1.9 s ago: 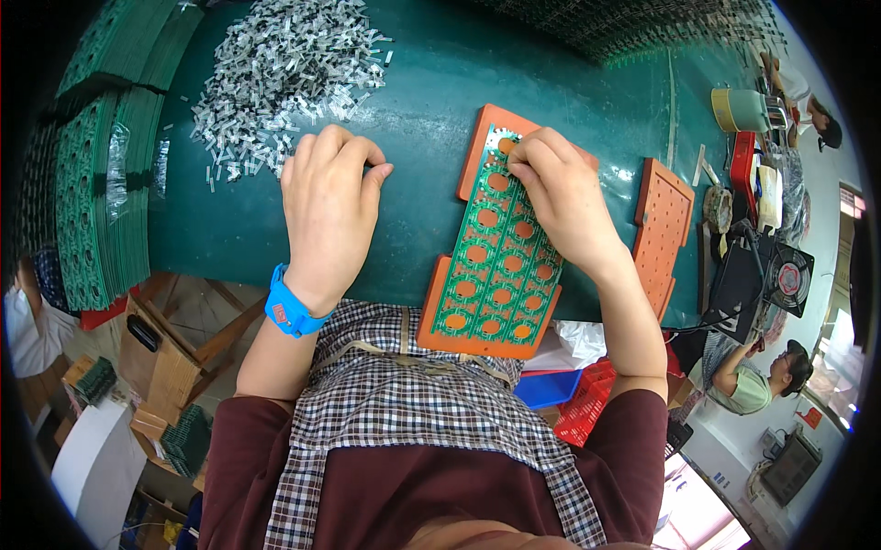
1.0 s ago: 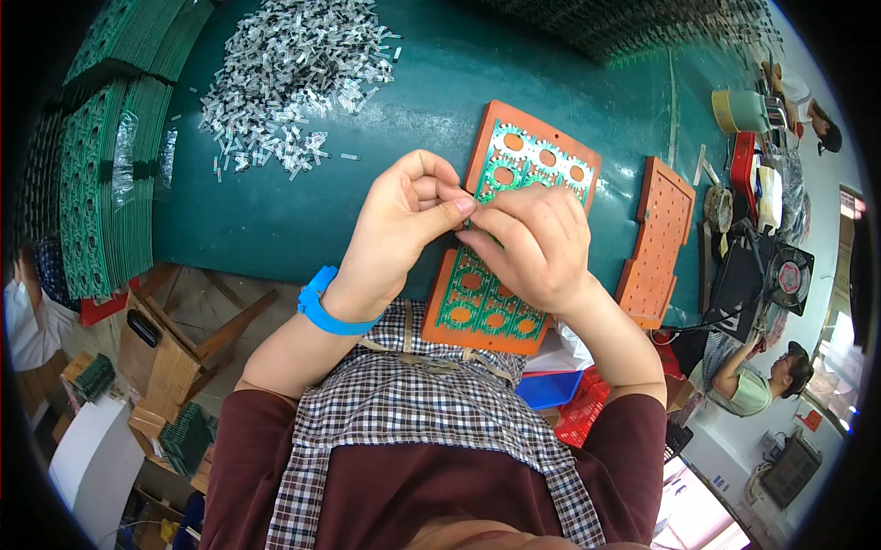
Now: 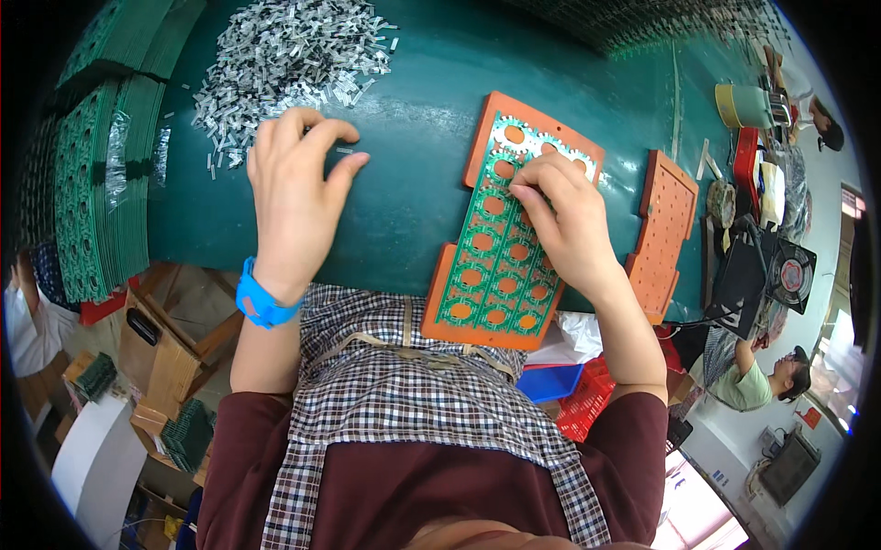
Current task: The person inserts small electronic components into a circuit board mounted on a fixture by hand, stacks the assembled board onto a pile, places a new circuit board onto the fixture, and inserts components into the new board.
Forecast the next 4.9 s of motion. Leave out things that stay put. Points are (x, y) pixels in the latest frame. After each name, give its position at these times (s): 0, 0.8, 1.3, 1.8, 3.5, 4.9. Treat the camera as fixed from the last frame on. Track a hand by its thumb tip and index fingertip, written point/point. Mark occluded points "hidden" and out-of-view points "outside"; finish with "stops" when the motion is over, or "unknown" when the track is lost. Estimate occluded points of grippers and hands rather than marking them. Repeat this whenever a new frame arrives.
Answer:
small silver and black component: (511, 187) (497, 200) hidden hidden hidden hidden
small silver and black component: hidden (459, 211) (499, 226) (497, 226) hidden hidden
left hand: (353, 156)/(344, 139) (447, 209)/(449, 166) (354, 150)/(331, 115) (360, 154)/(361, 143) (437, 222)/(447, 195) (456, 234)/(466, 220)
right hand: (520, 190)/(524, 185) (504, 211)/(509, 195) (507, 228)/(512, 220) (500, 230)/(505, 225) (490, 260)/(499, 250) (500, 237)/(506, 230)

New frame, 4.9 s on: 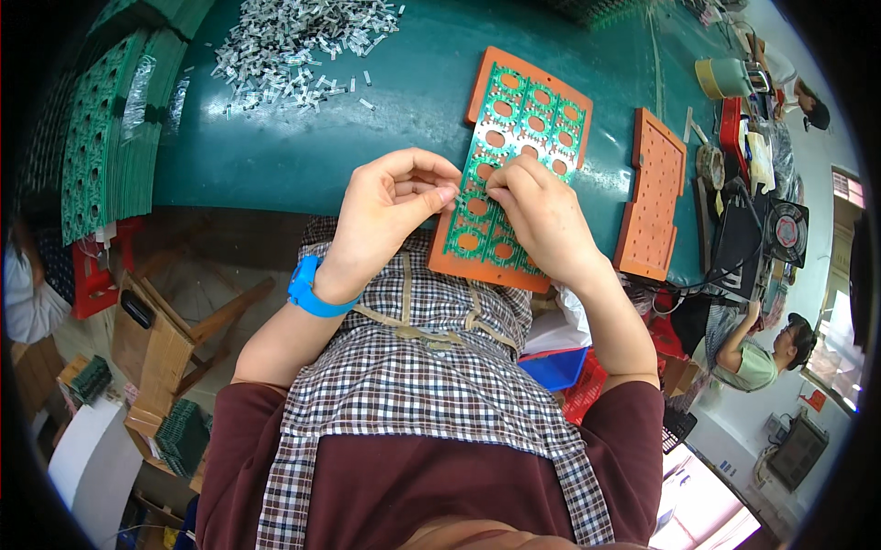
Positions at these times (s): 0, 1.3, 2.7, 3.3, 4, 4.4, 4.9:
small silver and black component: hidden hidden hidden (366, 101) (467, 188) (501, 241) (516, 220)
left hand: (449, 188)/(458, 174) (441, 184)/(447, 158) (489, 236)/(502, 202) (357, 98)/(350, 94) (463, 184)/(468, 158) (493, 233)/(504, 188) (320, 91)/(308, 80)
right hand: (494, 194)/(499, 187) (483, 233)/(487, 224) (493, 247)/(501, 233) (511, 240)/(516, 233) (514, 244)/(512, 232) (509, 254)/(521, 232) (524, 223)/(524, 218)

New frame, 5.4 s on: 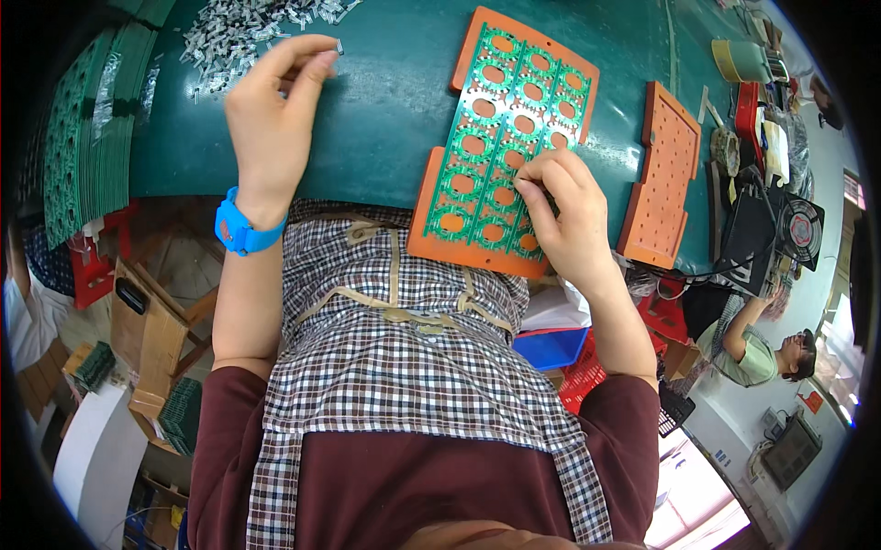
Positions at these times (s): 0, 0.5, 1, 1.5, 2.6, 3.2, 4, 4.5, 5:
small silver and black component: (335, 55) (454, 145) (481, 168) (527, 148) hidden hidden hidden hidden hidden
small silver and black component: hidden hidden hidden hidden hidden hidden (408, 90) (487, 151) (542, 90)
left hand: (331, 52)/(334, 43) (453, 114)/(480, 103) (477, 179)/(491, 84) (384, 64)/(356, 35) (446, 114)/(449, 87) (316, 70)/(293, 51) (399, 94)/(405, 79) (472, 146)/(471, 85) (290, 85)/(262, 53)
right hand: (523, 184)/(527, 180) (486, 195)/(503, 152) (486, 167)/(492, 139) (527, 153)/(535, 147) (520, 165)/(531, 155) (544, 122)/(552, 118) (526, 124)/(538, 115) (502, 171)/(510, 129) (552, 91)/(554, 88)

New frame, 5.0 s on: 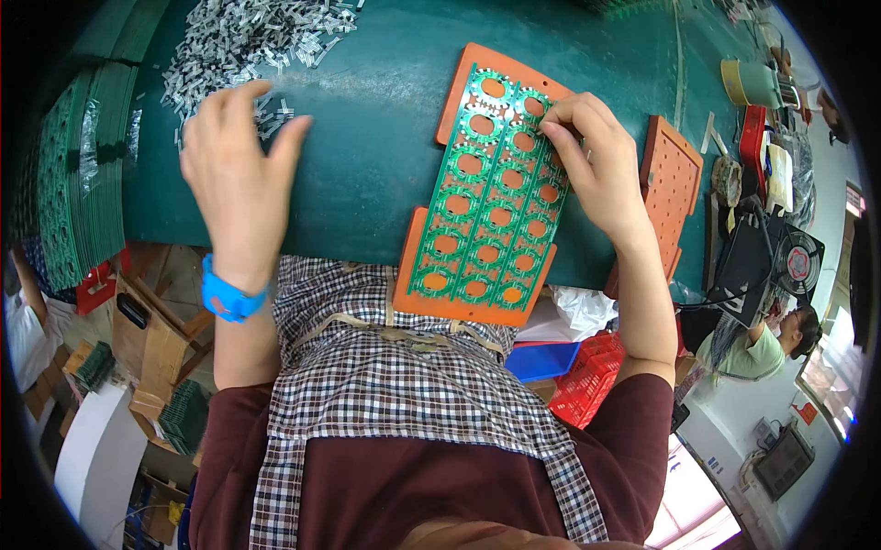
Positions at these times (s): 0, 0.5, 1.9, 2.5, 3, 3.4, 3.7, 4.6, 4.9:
small silver and black component: hidden hidden (287, 90) (490, 172) (574, 110) (572, 108) hidden hidden hidden
left hand: (292, 117)/(263, 85) (270, 98)/(262, 92) (280, 98)/(277, 88) (486, 169)/(490, 116) (353, 106)/(354, 62) (372, 121)/(373, 78) (427, 153)/(431, 98) (286, 94)/(271, 88) (278, 91)/(278, 86)
right hand: (551, 127)/(553, 123) (536, 127)/(546, 121) (548, 94)/(548, 88) (496, 183)/(505, 161) (581, 110)/(580, 108) (578, 110)/(578, 106) (578, 120)/(583, 109) (582, 143)/(584, 139) (575, 144)/(578, 138)

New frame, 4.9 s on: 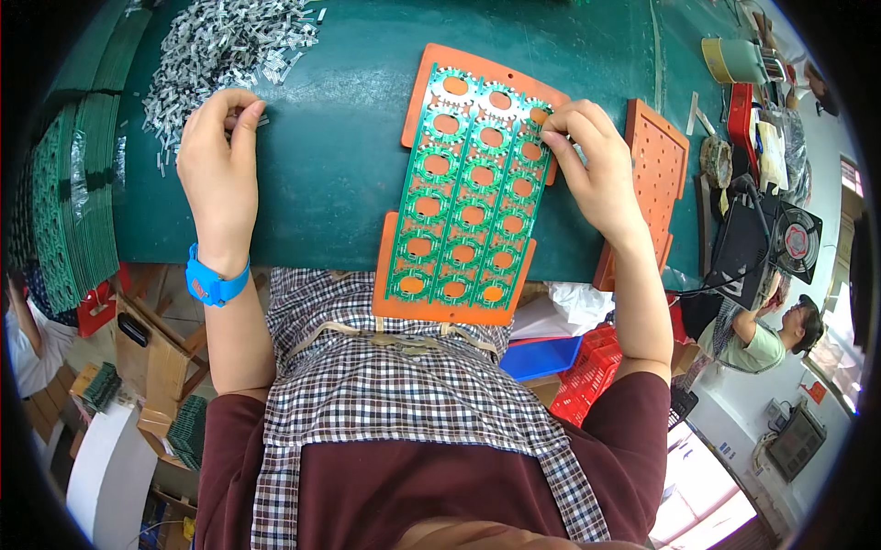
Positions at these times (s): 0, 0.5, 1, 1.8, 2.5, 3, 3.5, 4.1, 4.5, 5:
small silver and black component: (262, 106) (427, 176) (536, 165) (529, 167) hidden hidden hidden hidden hidden hidden
small silver and black component: hidden hidden hidden hidden hidden (250, 114) (235, 105) (443, 223) (517, 229) (512, 223)
left hand: (257, 108)/(257, 103) (416, 159)/(424, 132) (282, 117)/(262, 97) (305, 132)/(303, 116) (369, 141)/(351, 102) (240, 117)/(240, 107) (235, 108)/(231, 91) (411, 155)/(421, 135) (272, 112)/(264, 89) (307, 135)/(308, 106)
right hand: (550, 136)/(552, 129) (524, 169)/(530, 136) (545, 172)/(549, 160) (536, 172)/(539, 163) (527, 206)/(532, 196) (529, 204)/(534, 198) (526, 222)/(532, 202) (466, 220)/(470, 211) (524, 232)/(529, 226) (515, 234)/(521, 225)

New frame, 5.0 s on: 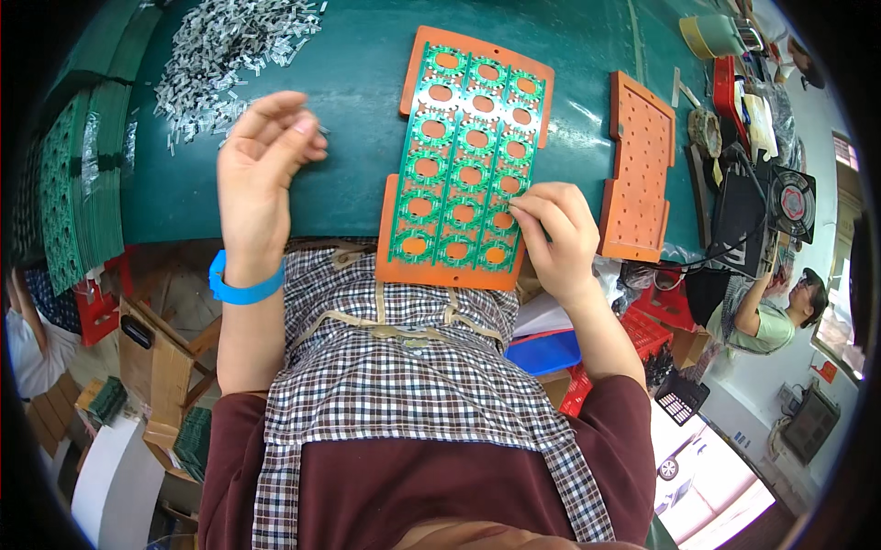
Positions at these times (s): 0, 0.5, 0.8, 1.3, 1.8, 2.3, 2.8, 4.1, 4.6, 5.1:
green circuit board on orange fixture: (472, 157) (472, 157) (472, 157) (472, 157) (472, 157) (470, 165) (531, 176) (514, 183) stops
small silver and black component: hidden hidden hidden hidden hidden hidden hidden (451, 146) (456, 146) (476, 154)
left hand: (303, 122)/(304, 97) (480, 224)/(480, 201) (483, 214)/(486, 166) (252, 85)/(247, 65) (282, 85)/(287, 65) (470, 50)/(452, 47) (273, 106)/(264, 99) (437, 138)/(442, 111) (448, 140)/(463, 130) (462, 144)/(461, 117)
right hand: (513, 214)/(518, 204) (479, 244)/(489, 240) (509, 229)/(518, 219) (510, 225)/(514, 220) (509, 240)/(518, 226) (503, 270)/(479, 266) (535, 53)/(517, 57) (536, 79)/(536, 81) (522, 86)/(529, 85) (475, 177)/(479, 141)

